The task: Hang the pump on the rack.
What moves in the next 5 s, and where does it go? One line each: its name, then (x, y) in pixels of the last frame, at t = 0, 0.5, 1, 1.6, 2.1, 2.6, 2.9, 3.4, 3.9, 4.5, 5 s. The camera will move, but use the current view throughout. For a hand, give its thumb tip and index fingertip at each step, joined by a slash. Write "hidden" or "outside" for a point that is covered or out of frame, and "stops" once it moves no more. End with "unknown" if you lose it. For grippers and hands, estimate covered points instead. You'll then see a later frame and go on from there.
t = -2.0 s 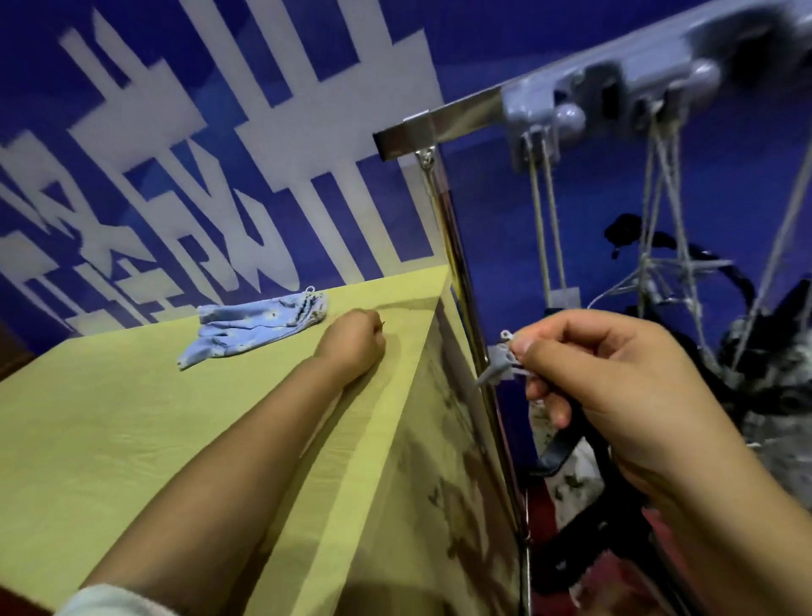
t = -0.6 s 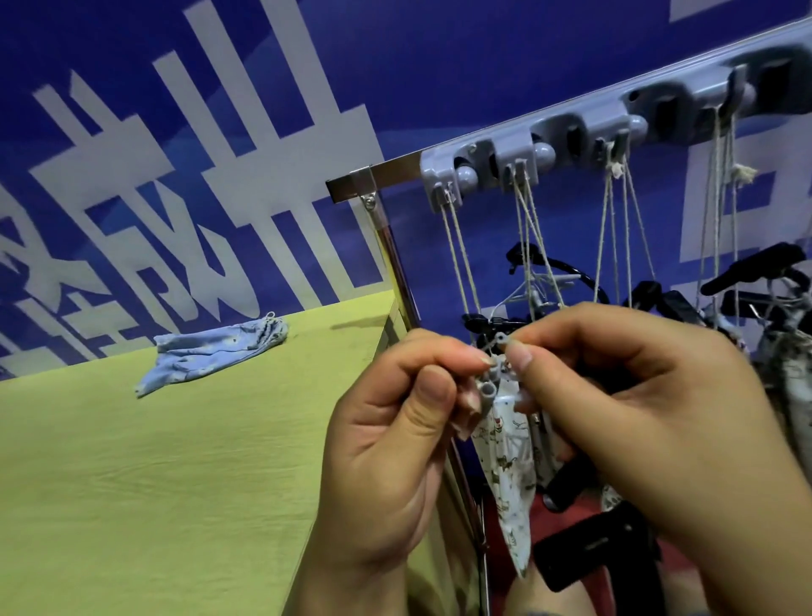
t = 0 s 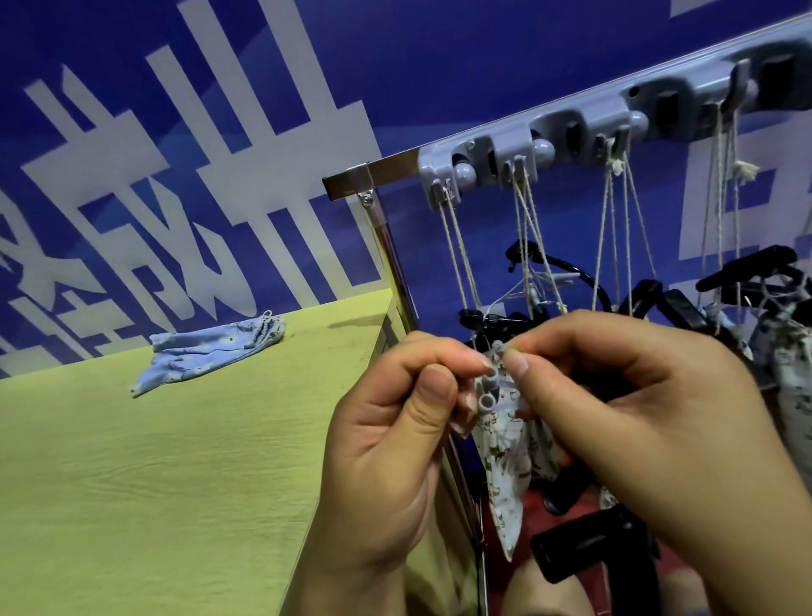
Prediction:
black hand pump: (622, 552) (607, 549) (589, 529) (595, 486) (486, 425) (446, 362) (422, 368) (444, 390) (553, 411) (606, 394) (694, 358)
light blue floral drawstring bag: (206, 352) (206, 352) (206, 352) (206, 352) (206, 352) (206, 352) (204, 348) (217, 393) (453, 542) (547, 516) (558, 447)
left hand: (458, 361)/(489, 361) (501, 380)/(476, 326) (459, 367)/(486, 334) (593, 377)/(608, 387) (370, 223)/(401, 250) (353, 328)/(352, 354) (275, 330)/(266, 329) (298, 378)/(280, 389) (484, 350)/(469, 360) (554, 339)/(548, 325) (488, 382)/(490, 384)
right hand: (506, 372)/(497, 372) (490, 378)/(482, 390) (505, 298)/(503, 319) (566, 257)/(513, 279) (499, 424)/(463, 343) (407, 372)/(418, 358) (382, 361)/(397, 352) (391, 379)/(406, 366) (473, 425)/(479, 378) (526, 365)/(517, 339) (618, 345)/(628, 321)

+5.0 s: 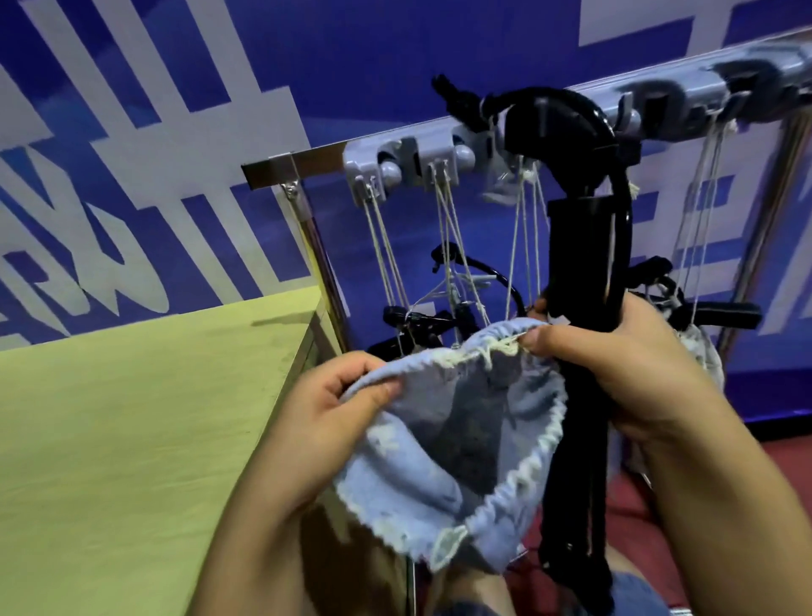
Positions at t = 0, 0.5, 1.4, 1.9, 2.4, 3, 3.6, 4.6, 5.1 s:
black hand pump: (581, 356) hidden hidden (508, 330) (508, 382) (590, 313) (564, 327) (562, 337) (477, 339)
light blue floral drawstring bag: (450, 445) hidden hidden (502, 510) (519, 533) (563, 496) (573, 493) (607, 476) (566, 488)

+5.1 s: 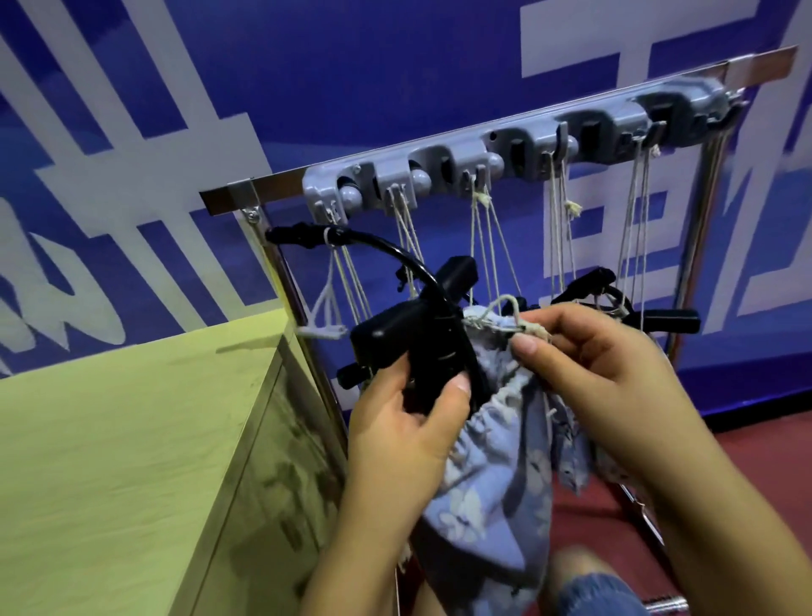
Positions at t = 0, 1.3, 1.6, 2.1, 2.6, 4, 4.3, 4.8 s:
black hand pump: (438, 356) (441, 380) (445, 359) (452, 367) (465, 338) (789, 341) outside (746, 254)
light blue floral drawstring bag: (488, 495) (488, 487) (446, 472) (472, 493) (506, 485) outside outside (761, 319)
left hand: (473, 377)/(468, 337) (419, 420)/(377, 314) (348, 379)/(305, 303) (256, 334)/(244, 281) (132, 378)/(195, 357) outside/(792, 93) outside (717, 100)/(744, 99)
right hand: (510, 337)/(502, 340) (591, 295)/(555, 228) (564, 303)/(518, 281) (589, 264)/(571, 243) (768, 221)/(601, 255) (783, 31)/outside outside (753, 47)/(756, 69)

